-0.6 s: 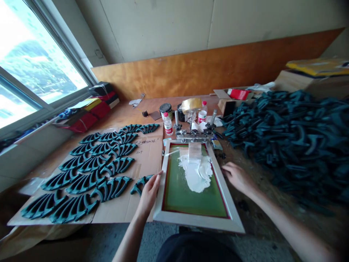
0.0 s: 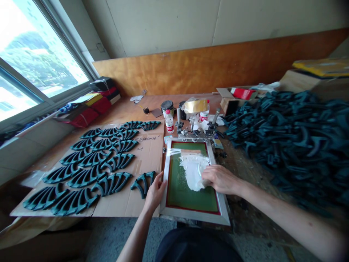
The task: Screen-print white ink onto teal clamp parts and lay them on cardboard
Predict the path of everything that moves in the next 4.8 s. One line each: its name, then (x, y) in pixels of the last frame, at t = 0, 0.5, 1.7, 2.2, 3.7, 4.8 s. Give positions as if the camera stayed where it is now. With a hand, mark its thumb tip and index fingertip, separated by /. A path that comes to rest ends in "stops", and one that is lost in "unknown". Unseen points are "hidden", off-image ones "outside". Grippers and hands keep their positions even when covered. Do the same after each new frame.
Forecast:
screen-printing frame with green mesh and yellow tape: (193, 179) (194, 181) (205, 122) (205, 122) (192, 178) (191, 127)
small wooden squeegee: (203, 175) (196, 153) hidden hidden (201, 184) hidden
teal clamp part: hidden hidden (125, 201) hidden (134, 195) (134, 195)
teal clamp part: hidden hidden (271, 150) (208, 175) hidden (179, 179)
left hand: (166, 180)/(164, 173) (164, 176)/(160, 168) (134, 192)/(136, 205) (149, 147)/(154, 150) (166, 178)/(165, 175) (182, 185)/(188, 188)
right hand: (207, 180)/(206, 185) (198, 157)/(192, 143) (266, 146)/(272, 142) (211, 171)/(214, 171) (205, 184)/(199, 186) (189, 182)/(192, 185)

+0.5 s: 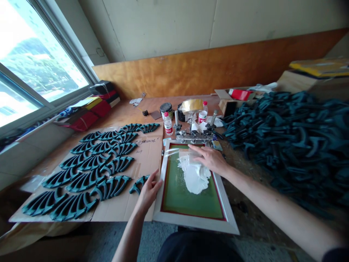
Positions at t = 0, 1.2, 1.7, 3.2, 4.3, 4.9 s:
screen-printing frame with green mesh and yellow tape: (193, 183) (200, 126) (200, 126) (191, 181) (187, 130) (187, 130)
small wooden squeegee: (195, 155) hidden hidden (200, 187) hidden hidden
teal clamp part: hidden (124, 205) hidden (132, 199) stops
teal clamp part: hidden (270, 151) (207, 177) hidden (177, 182) (127, 208)
left hand: (162, 179)/(159, 171) (132, 195)/(135, 209) (146, 150)/(153, 152) (165, 181)/(164, 177) (180, 188)/(187, 191) (131, 202)/(138, 213)
right hand: (196, 159)/(190, 145) (264, 147)/(271, 142) (210, 173)/(213, 173) (204, 187)/(198, 188) (187, 184)/(191, 187) (151, 191)/(150, 185)

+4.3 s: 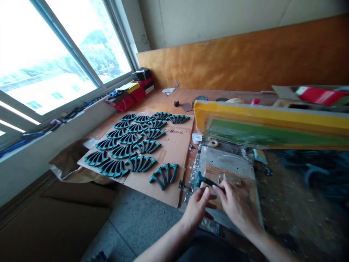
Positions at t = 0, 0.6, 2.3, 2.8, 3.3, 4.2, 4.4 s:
screen-printing frame with green mesh and yellow tape: (267, 130) (267, 130) (267, 130) (267, 130) (267, 130) (250, 130) (255, 131)
teal clamp part: (174, 172) (175, 169) (185, 127) hidden hidden hidden hidden
teal clamp part: (168, 172) (168, 172) (179, 126) hidden hidden hidden hidden
teal clamp part: (162, 175) (162, 175) (174, 126) hidden hidden hidden hidden
teal clamp part: (157, 180) (157, 179) (170, 126) hidden hidden hidden hidden
teal clamp part: (204, 180) (151, 185) (165, 128) hidden hidden hidden hidden
teal clamp part: hidden hidden hidden hidden outside (225, 184) hidden
left hand: (208, 188)/(213, 193) (154, 182)/(158, 192) (183, 131)/(179, 130) unknown
right hand: (216, 187)/(219, 191) (172, 179)/(173, 173) unknown

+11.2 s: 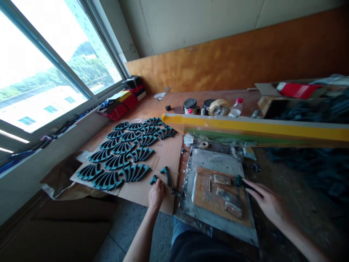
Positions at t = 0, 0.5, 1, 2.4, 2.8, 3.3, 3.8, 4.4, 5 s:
screen-printing frame with green mesh and yellow tape: (251, 132) (251, 132) (217, 193) (232, 162) (220, 129) (220, 129) (226, 130) (213, 188) (212, 188)
small wooden squeegee: hidden hidden (218, 155) (218, 155) hidden hidden hidden (217, 160) (219, 193)
teal clamp part: (154, 180) (158, 180) (164, 180) stops
teal clamp part: (245, 184) (213, 184) hidden (220, 186) (205, 181) hidden hidden (157, 184) (157, 184)
teal clamp part: hidden hidden hidden hidden hidden (348, 222) (219, 187) hidden hidden
left hand: (162, 182)/(163, 183) (170, 153)/(171, 151) (180, 174)/(181, 169) (170, 141)/(180, 144) (204, 183)/(209, 190) unknown
right hand: (249, 190)/(244, 181) (216, 190)/(208, 179) (247, 166)/(249, 156) (242, 166)/(245, 167) (212, 189)/(213, 190) outside/(348, 225) (225, 189)/(216, 185) (226, 164)/(224, 153) (230, 196)/(219, 195)

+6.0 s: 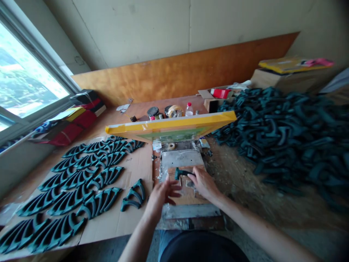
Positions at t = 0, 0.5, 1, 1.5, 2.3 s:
screen-printing frame with green mesh and yellow tape: (174, 130) (174, 130) (174, 130) (185, 128) (183, 181)
teal clamp part: (182, 173) (124, 219) (127, 203) (127, 206) (126, 210)
teal clamp part: hidden (255, 147) (239, 149) (185, 179) hidden
left hand: (170, 174)/(177, 179) (129, 210)/(135, 215) (131, 195)/(135, 206) (123, 133)/(140, 139) (157, 189)/(154, 182)
right hand: (190, 178)/(191, 178) (249, 143)/(247, 146) (241, 152)/(232, 146) (196, 181)/(185, 179) (188, 168)/(186, 170)

